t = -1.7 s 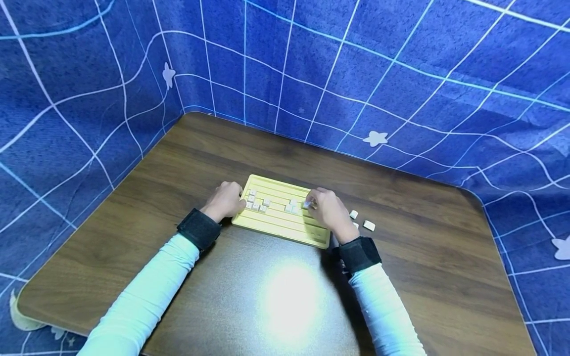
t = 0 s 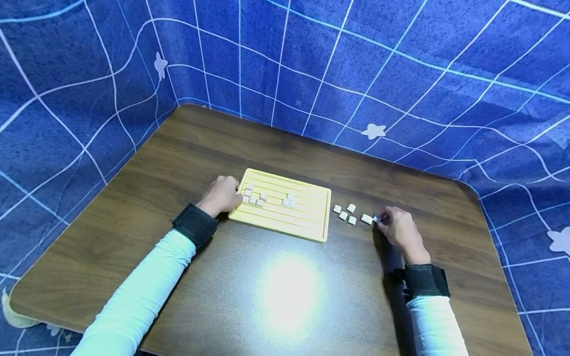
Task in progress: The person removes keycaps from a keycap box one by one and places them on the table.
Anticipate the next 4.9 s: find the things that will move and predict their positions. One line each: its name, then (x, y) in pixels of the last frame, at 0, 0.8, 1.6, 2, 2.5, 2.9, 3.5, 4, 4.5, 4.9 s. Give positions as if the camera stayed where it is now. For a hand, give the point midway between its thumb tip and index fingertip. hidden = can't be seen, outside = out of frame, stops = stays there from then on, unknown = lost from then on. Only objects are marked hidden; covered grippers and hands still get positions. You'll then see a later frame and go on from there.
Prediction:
small white keycap: (291, 204) (291, 204) (291, 204) (291, 204) (293, 205) (293, 204) (301, 204) (332, 210) (337, 216) (337, 218)
right hand: (374, 220) (362, 211) (312, 200) (294, 202) (287, 206) (288, 205) (296, 204) (326, 210) (334, 218) (333, 220)

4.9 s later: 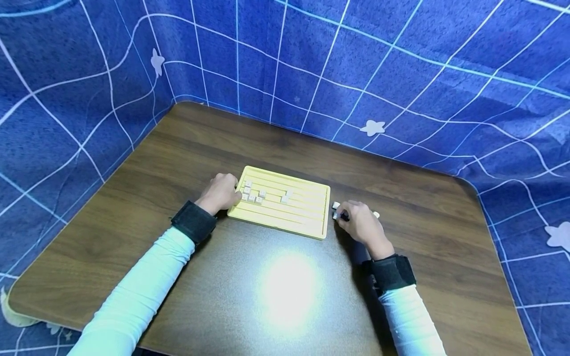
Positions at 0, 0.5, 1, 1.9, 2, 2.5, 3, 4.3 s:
small white keycap: (284, 200) (284, 200) (284, 200) (285, 199) (285, 199) (285, 200) (285, 199) (338, 212)
right hand: (332, 217) (330, 213) (308, 202) (276, 199) (276, 199) (277, 200) (276, 199) (329, 213)

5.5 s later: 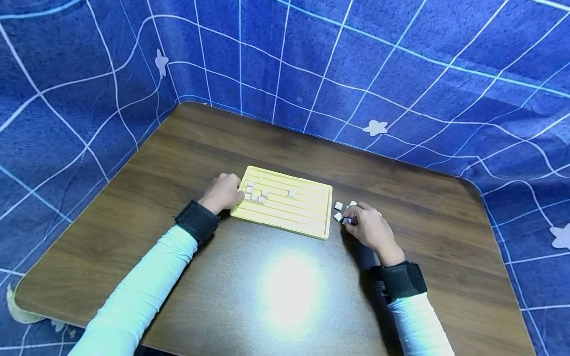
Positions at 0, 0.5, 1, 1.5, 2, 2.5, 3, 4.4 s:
small white keycap: (291, 194) (291, 194) (291, 194) (292, 195) (293, 193) (291, 194) (292, 194) (353, 211)
right hand: (339, 220) (327, 209) (300, 196) (284, 194) (284, 194) (285, 195) (285, 195) (348, 214)

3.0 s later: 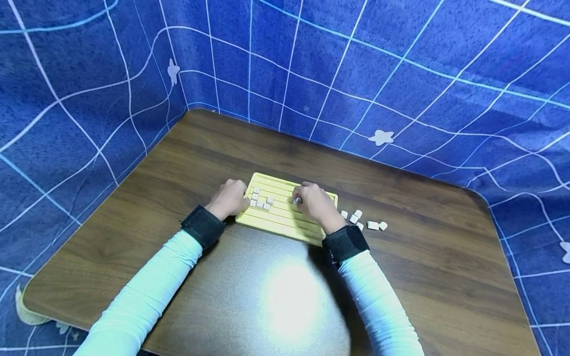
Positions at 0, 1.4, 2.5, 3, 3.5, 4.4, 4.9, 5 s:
small white keycap: (297, 201) (359, 219) (364, 232) stops
right hand: (291, 201) (353, 222) (359, 233) (357, 228) (338, 213) (280, 201) (264, 199) (264, 199)

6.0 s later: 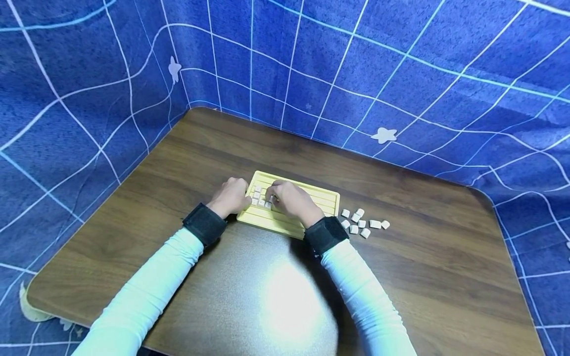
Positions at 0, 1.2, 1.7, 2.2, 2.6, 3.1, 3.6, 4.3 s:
small white keycap: (273, 199) (291, 195) (332, 204) (374, 223) (378, 230) (377, 232) (376, 233) hidden
right hand: (265, 201) (284, 198) (322, 207) (360, 221) (370, 229) (369, 232) (368, 230) (341, 213)

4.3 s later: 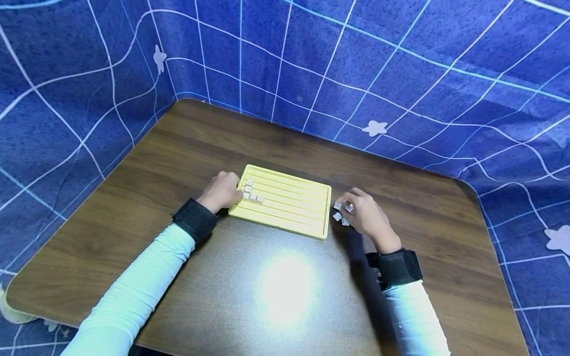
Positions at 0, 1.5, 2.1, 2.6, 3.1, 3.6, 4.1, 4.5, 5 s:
small white keycap: (260, 199) (258, 198) (259, 198) (259, 199) (269, 196) (297, 200) (336, 207) (371, 218) (380, 225)
right hand: (333, 207) (252, 199) (253, 200) (254, 200) (262, 197) (288, 200) (326, 208) (360, 215) (373, 226)

